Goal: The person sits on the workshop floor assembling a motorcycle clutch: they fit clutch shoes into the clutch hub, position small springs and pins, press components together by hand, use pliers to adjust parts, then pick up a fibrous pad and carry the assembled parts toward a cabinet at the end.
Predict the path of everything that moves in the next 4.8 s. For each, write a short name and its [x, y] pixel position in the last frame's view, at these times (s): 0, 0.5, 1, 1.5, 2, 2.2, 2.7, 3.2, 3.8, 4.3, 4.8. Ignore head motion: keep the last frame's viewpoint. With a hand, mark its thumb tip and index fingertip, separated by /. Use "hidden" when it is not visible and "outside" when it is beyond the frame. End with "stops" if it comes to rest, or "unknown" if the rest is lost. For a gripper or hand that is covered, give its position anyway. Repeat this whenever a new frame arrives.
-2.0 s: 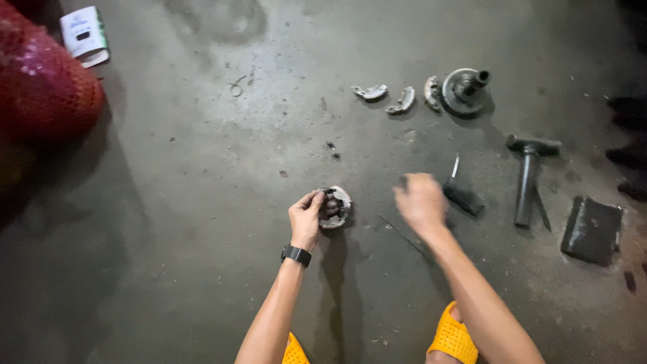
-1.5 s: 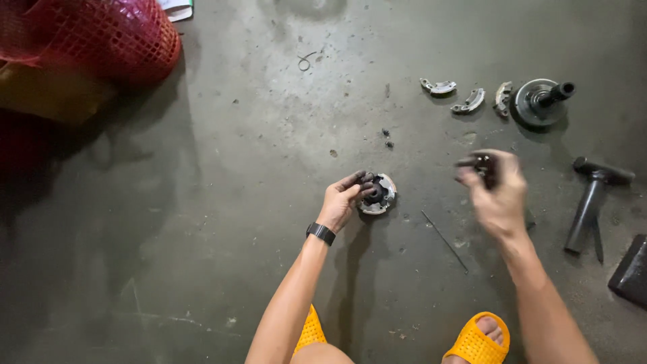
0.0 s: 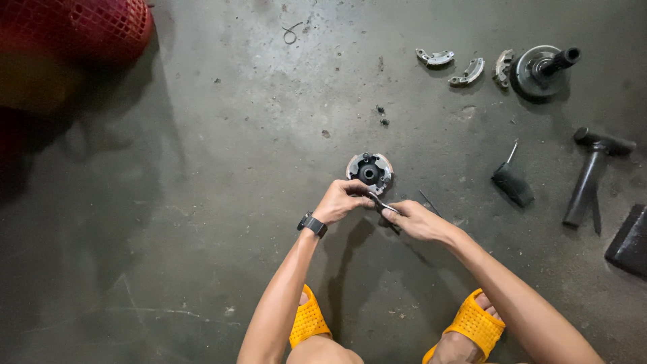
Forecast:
metal pliers: [384, 208] [388, 207] [387, 208] [387, 209] [403, 182] [404, 183] [405, 184] [411, 185] [397, 193] [405, 169] [410, 137]
left hand: [371, 203]/[373, 194] [374, 202]/[376, 191] [374, 205]/[377, 194] [374, 204]/[375, 193] [373, 192]/[373, 185] [377, 195]/[379, 190] [381, 201]/[380, 195] [374, 190]/[371, 185] [382, 193]/[380, 185] [367, 205]/[344, 189] [347, 172]/[336, 163]
right hand: [384, 213]/[386, 219] [384, 211]/[391, 220] [385, 213]/[395, 222] [383, 214]/[390, 219] [391, 198]/[387, 190] [390, 198]/[387, 190] [395, 193]/[391, 193] [404, 192]/[401, 199] [394, 193]/[398, 197] [402, 175]/[405, 172] [399, 148]/[405, 144]

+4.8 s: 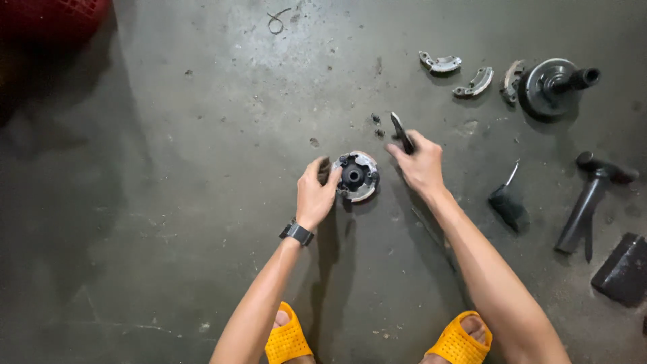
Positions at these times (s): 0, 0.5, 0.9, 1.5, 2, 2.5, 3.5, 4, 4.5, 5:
round clutch hub with shoes: [355, 176] [351, 164] [352, 154] [349, 156] [349, 156] [349, 156] [349, 156] [347, 155] [344, 155] [351, 160]
metal pliers: [402, 135] [380, 153] [409, 146] [364, 195] [366, 197] [366, 199] [368, 197] [377, 170] [377, 168] [380, 148]
small dark spring: [379, 132] [359, 161] [340, 157] [337, 179] [343, 186] [344, 189] [347, 183] [350, 176] [350, 180] [333, 177]
left hand: [337, 168]/[326, 158] [357, 166]/[360, 155] [349, 159]/[350, 150] [339, 178]/[341, 171] [349, 193]/[352, 184] [351, 195]/[354, 185] [349, 186]/[351, 177] [348, 179]/[353, 172] [352, 184]/[353, 179] [335, 185]/[335, 180]
right hand: [391, 146]/[397, 142] [378, 158]/[375, 170] [391, 158]/[390, 158] [365, 199]/[366, 209] [362, 202]/[367, 211] [361, 204]/[366, 216] [364, 203]/[368, 213] [366, 184]/[362, 177] [366, 179]/[362, 179] [377, 157]/[382, 160]

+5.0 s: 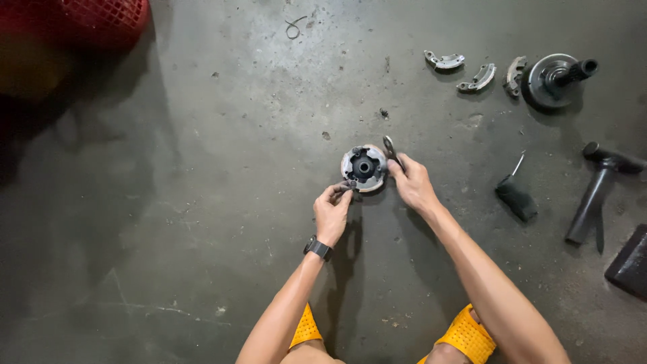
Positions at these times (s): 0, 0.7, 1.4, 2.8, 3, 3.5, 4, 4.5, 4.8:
round clutch hub with shoes: [364, 168] [368, 177] [356, 178] [374, 182] [372, 181] [367, 183] stops
metal pliers: [393, 156] [411, 190] [372, 200] [396, 125] [381, 127] [402, 179] [404, 182] [375, 216] [375, 223]
small dark spring: [384, 113] [384, 113] [384, 113] [399, 122] [396, 143] [390, 194] [360, 200] [364, 212] [368, 222]
left hand: [349, 192]/[348, 187] [371, 194]/[371, 188] [363, 201]/[367, 191] [379, 205]/[353, 168] [378, 204]/[351, 168] [373, 192]/[367, 180] [350, 192]/[352, 182] [354, 201]/[355, 191] [362, 215]/[364, 206]
right hand: [390, 164]/[394, 167] [407, 195]/[403, 202] [380, 198]/[384, 201] [389, 135]/[398, 122] [379, 135]/[387, 131] [397, 181]/[394, 195] [388, 193]/[387, 190] [380, 219]/[378, 224] [377, 225]/[371, 230]

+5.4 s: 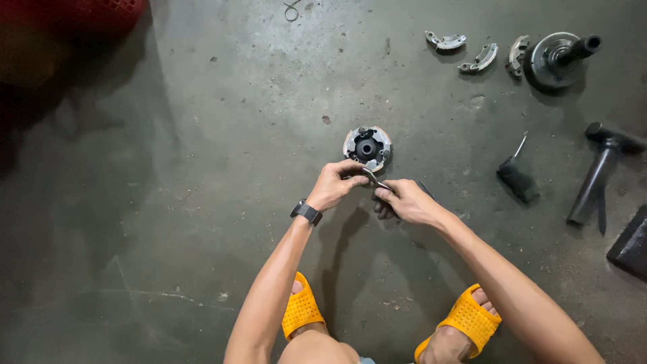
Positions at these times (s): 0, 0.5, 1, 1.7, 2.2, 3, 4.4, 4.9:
round clutch hub with shoes: [367, 149] [367, 149] [367, 149] [364, 151] [360, 152] [366, 150] [398, 177] [394, 177]
metal pliers: [379, 184] [377, 184] [375, 178] [397, 167] [408, 166] [416, 144] [444, 120] [444, 120]
small dark spring: [365, 172] [364, 172] [364, 170] [380, 178] hidden hidden hidden hidden
left hand: [364, 180]/[367, 170] [362, 179]/[366, 172] [363, 176]/[368, 169] [376, 181]/[375, 176] [370, 169]/[368, 162] [371, 173]/[375, 161] [366, 185]/[369, 169] [388, 186]/[380, 160]
right hand: [378, 190]/[377, 199] [375, 190]/[382, 203] [378, 184]/[387, 196] [388, 179]/[386, 180] [400, 174]/[395, 176] [413, 153]/[420, 149] [419, 176]/[422, 174] [421, 177]/[418, 172]

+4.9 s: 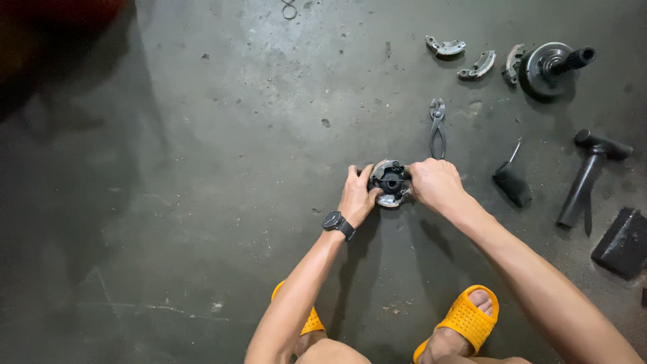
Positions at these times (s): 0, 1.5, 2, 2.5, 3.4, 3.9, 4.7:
round clutch hub with shoes: [391, 184] [392, 189] [390, 180] [391, 181] [387, 173] [405, 180] [406, 183]
thin metal rod tool: hidden hidden hidden hidden [425, 168] [415, 176] [400, 189]
left hand: [380, 191]/[373, 164] [380, 191]/[374, 176] [379, 180]/[372, 168] [378, 178]/[372, 169] [394, 198]/[376, 160] [394, 199]/[378, 179] [390, 186]/[382, 172]
right hand: [415, 182]/[412, 176] [399, 201]/[400, 199] [380, 185]/[390, 179] [385, 181]/[392, 171] [440, 172]/[443, 169] [424, 173]/[433, 169] [413, 201]/[414, 198]

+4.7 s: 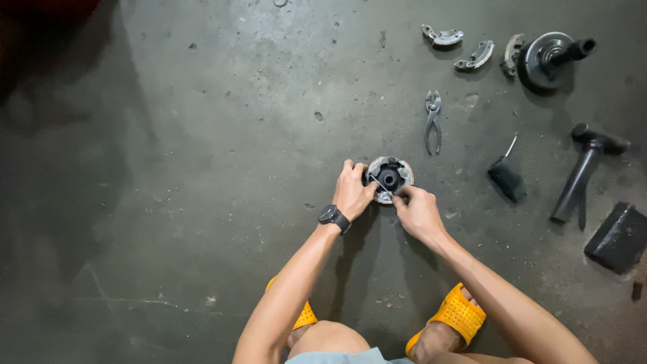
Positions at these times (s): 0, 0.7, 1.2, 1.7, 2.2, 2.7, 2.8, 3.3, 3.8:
round clutch hub with shoes: [389, 180] [386, 179] [381, 177] [393, 178] [408, 171] [416, 170] [413, 170] [410, 169] [416, 171]
thin metal rod tool: [382, 186] [376, 187] [396, 179] [416, 171] [435, 163] hidden hidden hidden [410, 177]
left hand: [373, 182]/[366, 169] [374, 185]/[364, 169] [365, 169]/[359, 162] [378, 180]/[369, 171] [419, 196]/[387, 160] [412, 201]/[392, 173] [409, 194]/[389, 168] [399, 176]/[390, 150] [400, 172]/[391, 156]
right hand: [396, 198]/[398, 194] [394, 195]/[391, 191] [370, 177]/[373, 171] [412, 169]/[415, 165] [450, 170]/[456, 167] [430, 165]/[442, 163] [427, 168]/[440, 165] [422, 169]/[434, 164] [424, 187]/[423, 185]

